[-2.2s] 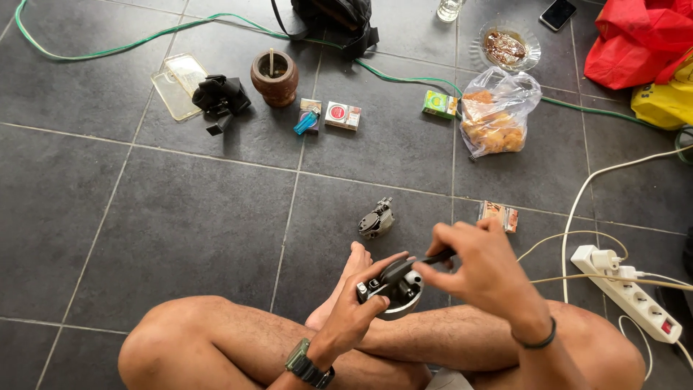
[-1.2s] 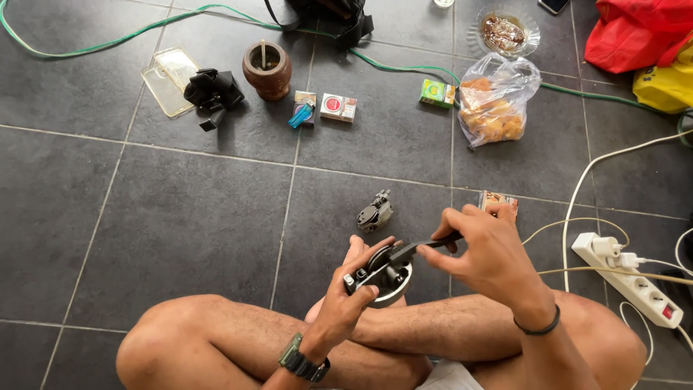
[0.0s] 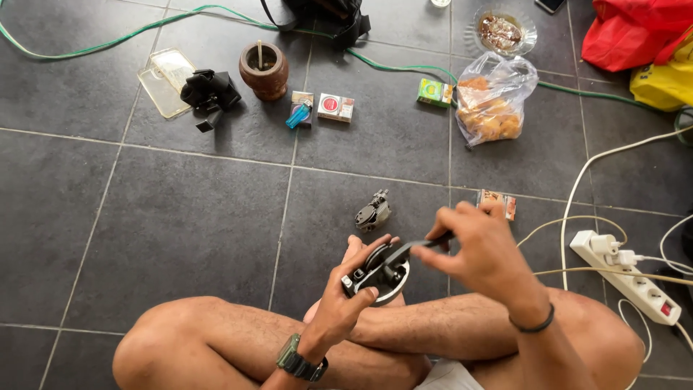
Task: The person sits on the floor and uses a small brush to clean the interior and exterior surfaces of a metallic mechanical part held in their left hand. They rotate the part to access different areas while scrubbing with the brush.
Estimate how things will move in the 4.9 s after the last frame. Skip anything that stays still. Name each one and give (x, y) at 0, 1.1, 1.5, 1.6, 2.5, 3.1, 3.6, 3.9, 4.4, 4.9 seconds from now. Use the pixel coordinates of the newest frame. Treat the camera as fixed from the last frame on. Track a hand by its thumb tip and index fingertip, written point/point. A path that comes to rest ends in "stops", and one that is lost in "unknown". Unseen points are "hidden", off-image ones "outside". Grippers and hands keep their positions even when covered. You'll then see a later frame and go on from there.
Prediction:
small black brush: (422, 244) (422, 246) (411, 259) (429, 240) (413, 257) (409, 262) (406, 261) (410, 259) (408, 262) (425, 256)
left hand: (383, 287)/(395, 237) (380, 289)/(394, 237) (383, 289)/(397, 238) (383, 288)/(395, 236) (383, 292)/(399, 240) (386, 292)/(399, 240) (383, 294)/(399, 240) (386, 292)/(399, 240) (385, 295)/(401, 242) (385, 302)/(405, 245)
right hand: (407, 259)/(429, 249) (409, 255)/(431, 248) (401, 264)/(424, 255) (411, 254)/(433, 245) (398, 269)/(428, 254) (393, 270)/(427, 256) (391, 273)/(423, 255) (393, 271)/(427, 254) (393, 274)/(424, 257) (402, 268)/(436, 255)

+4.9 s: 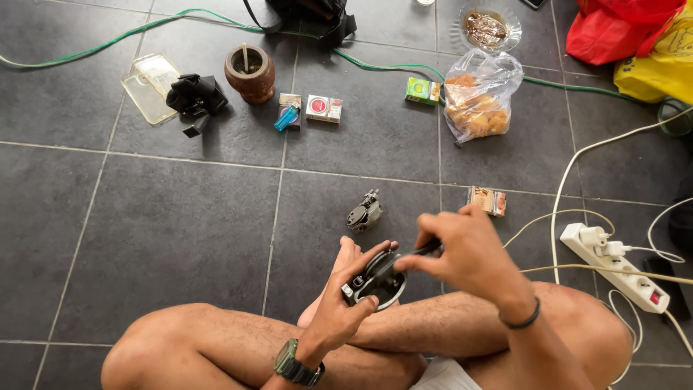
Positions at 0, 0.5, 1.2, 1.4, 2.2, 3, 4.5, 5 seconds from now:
round black and silver mechanical part: (376, 282) (378, 284) (383, 289) (380, 287) (376, 282) (375, 282) (382, 295) (378, 293)
small black brush: (416, 255) (427, 244) (408, 263) (417, 255) (424, 244) (419, 250) (417, 251) (408, 260)

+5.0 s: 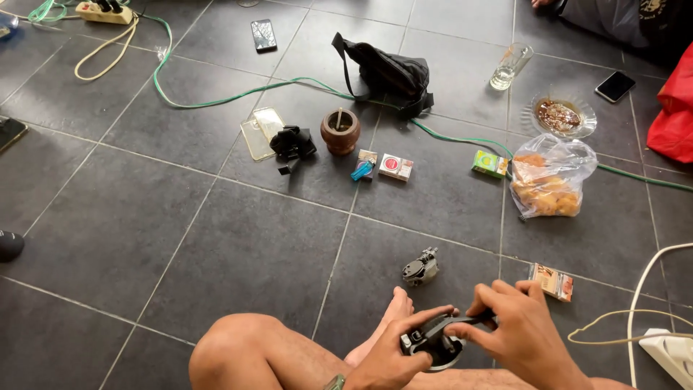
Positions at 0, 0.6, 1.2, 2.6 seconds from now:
round black and silver mechanical part: (435, 343) (425, 326) (430, 335) (428, 327)
small black brush: (466, 320) (473, 303) (457, 319) (465, 308)
left hand: (422, 357)/(451, 308) (420, 343)/(445, 293) (426, 349)/(447, 299) (425, 344)/(448, 293)

